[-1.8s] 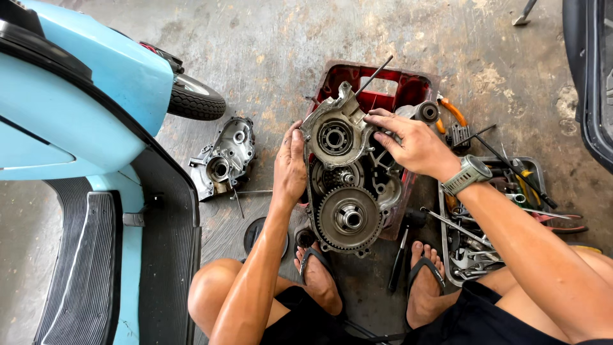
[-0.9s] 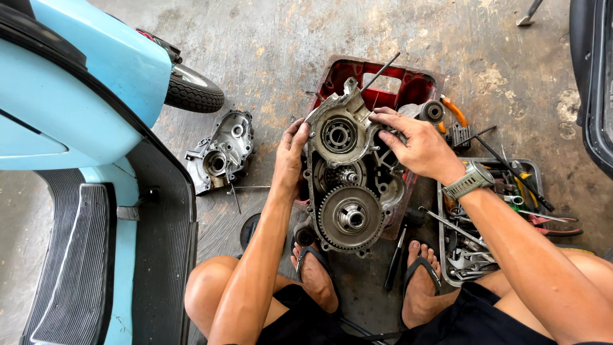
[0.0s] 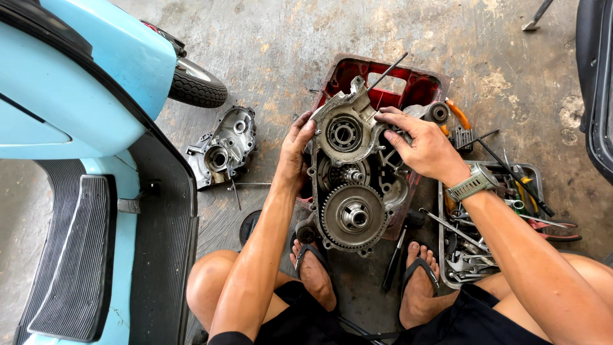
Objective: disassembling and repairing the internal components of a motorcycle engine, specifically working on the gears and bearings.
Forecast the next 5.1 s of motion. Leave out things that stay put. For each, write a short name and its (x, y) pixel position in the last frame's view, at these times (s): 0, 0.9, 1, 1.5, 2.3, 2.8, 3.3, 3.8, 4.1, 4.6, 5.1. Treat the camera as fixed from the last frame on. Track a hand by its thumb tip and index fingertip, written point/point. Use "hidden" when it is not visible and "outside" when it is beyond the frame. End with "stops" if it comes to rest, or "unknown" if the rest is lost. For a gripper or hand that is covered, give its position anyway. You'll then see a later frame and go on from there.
left hand: (312, 123)/(310, 114) (311, 120)/(313, 114) (310, 120)/(313, 115) (311, 119)/(316, 114) (315, 120)/(317, 114) (314, 119)/(318, 114) (308, 125)/(308, 120) (303, 129)/(307, 126) (303, 130)/(307, 127) (312, 125)/(318, 127) (304, 126)/(309, 129)
right hand: (385, 132)/(376, 116) (386, 132)/(376, 116) (386, 132)/(376, 116) (386, 132)/(377, 115) (387, 133)/(377, 116) (386, 133)/(377, 117) (382, 127)/(371, 109) (349, 156)/(339, 142) (351, 160)/(342, 148) (373, 163)/(361, 143) (390, 168)/(381, 143)

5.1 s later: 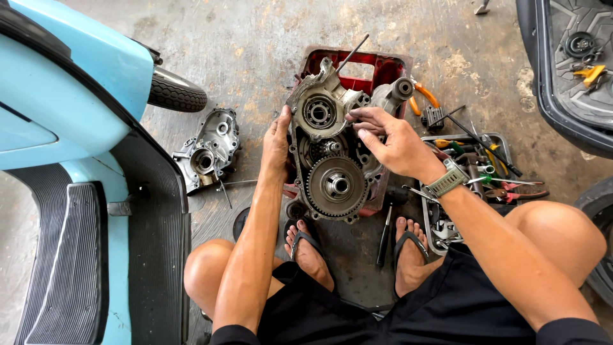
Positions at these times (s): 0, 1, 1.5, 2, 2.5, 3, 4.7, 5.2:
engine crankcase half with gears and bearing: (333, 144) (332, 146) (334, 145) (334, 146) (334, 146) (333, 148) (349, 151) (349, 145)
left hand: (281, 111)/(287, 116) (290, 110)/(294, 114) (292, 106)/(298, 104) (290, 104)/(294, 101) (287, 117)/(297, 102) (287, 120)/(310, 114) unknown
right hand: (360, 132)/(350, 111) (360, 125)/(350, 114) (360, 123)/(350, 114) (359, 124)/(351, 114) (361, 127)/(352, 118) (362, 123)/(351, 124) (372, 123)/(377, 136) (378, 126)/(368, 121)

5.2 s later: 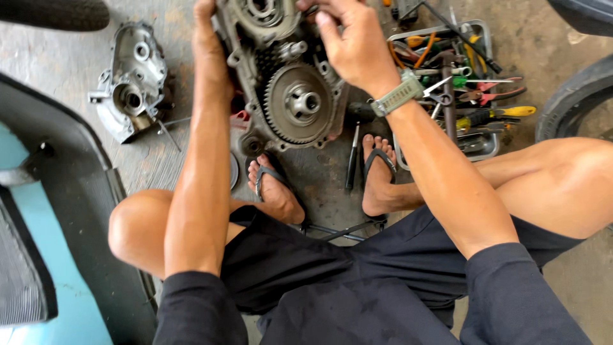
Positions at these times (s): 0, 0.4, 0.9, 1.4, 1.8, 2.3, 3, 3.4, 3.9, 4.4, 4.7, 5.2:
engine crankcase half with gears and bearing: (284, 50) (273, 50) (273, 50) (273, 50) (273, 50) (273, 50) (273, 50) (273, 50) (268, 49) (272, 57) stops
orange-handled circlip pliers: (420, 52) (420, 52) (419, 57) (438, 30) (437, 60) (422, 77) (425, 92) outside outside outside outside outside
left hand: outside (393, 36)/(393, 12) (388, 54)/(373, 55) (398, 45)/(388, 44) (426, 70)/(427, 75) (435, 60)/(425, 67) outside/(434, 5) outside outside outside stops

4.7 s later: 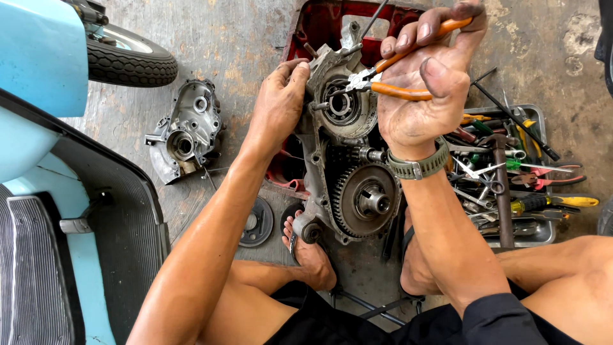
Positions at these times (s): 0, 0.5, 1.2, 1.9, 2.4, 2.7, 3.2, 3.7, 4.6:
orange-handled circlip pliers: (393, 77) (388, 80) (382, 81) (386, 83) (380, 75) (381, 75) (378, 75) (382, 78) (367, 72)
right hand: (428, 75)/(453, 19) (423, 80)/(450, 30) (410, 101)/(446, 35) (410, 98)/(458, 23) (401, 86)/(444, 34) (405, 74)/(444, 32) (404, 73)/(447, 13) (415, 87)/(452, 12) (399, 112)/(431, 40)

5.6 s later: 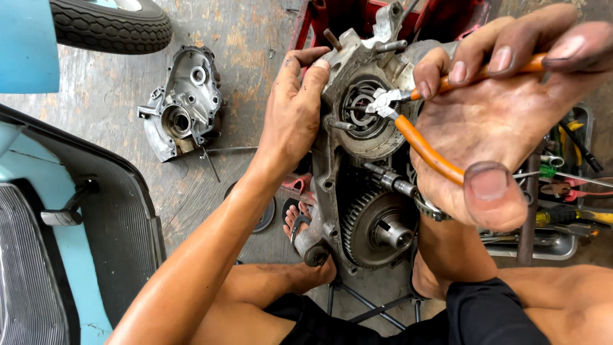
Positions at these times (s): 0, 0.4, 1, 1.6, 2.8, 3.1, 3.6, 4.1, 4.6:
orange-handled circlip pliers: (423, 117) (420, 121) (419, 120) (420, 126) (444, 107) (456, 103) (447, 112) (443, 112) (438, 111)
right hand: (480, 178)/(555, 60) (486, 184)/(536, 80) (486, 176)/(535, 94) (496, 154)/(535, 102) (508, 106)/(556, 79) (537, 112)/(589, 38) (514, 161)/(578, 67) (501, 173)/(576, 70) (505, 163)/(570, 65)

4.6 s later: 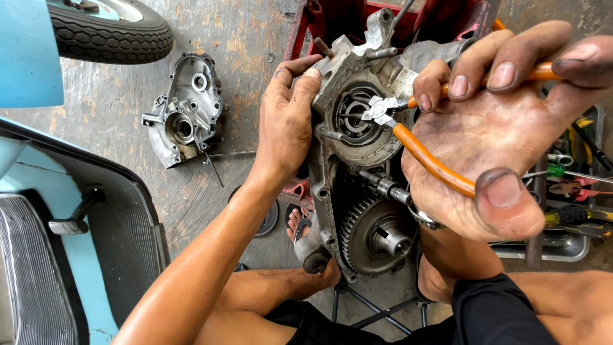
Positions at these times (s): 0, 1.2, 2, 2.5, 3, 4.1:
orange-handled circlip pliers: (423, 127) (403, 136) (412, 124) (431, 114) (426, 112) (425, 115)
right hand: (492, 181)/(555, 81) (457, 166)/(515, 110) (474, 126)/(514, 117) (515, 135)/(539, 73) (509, 148)/(554, 57) (465, 192)/(547, 79)

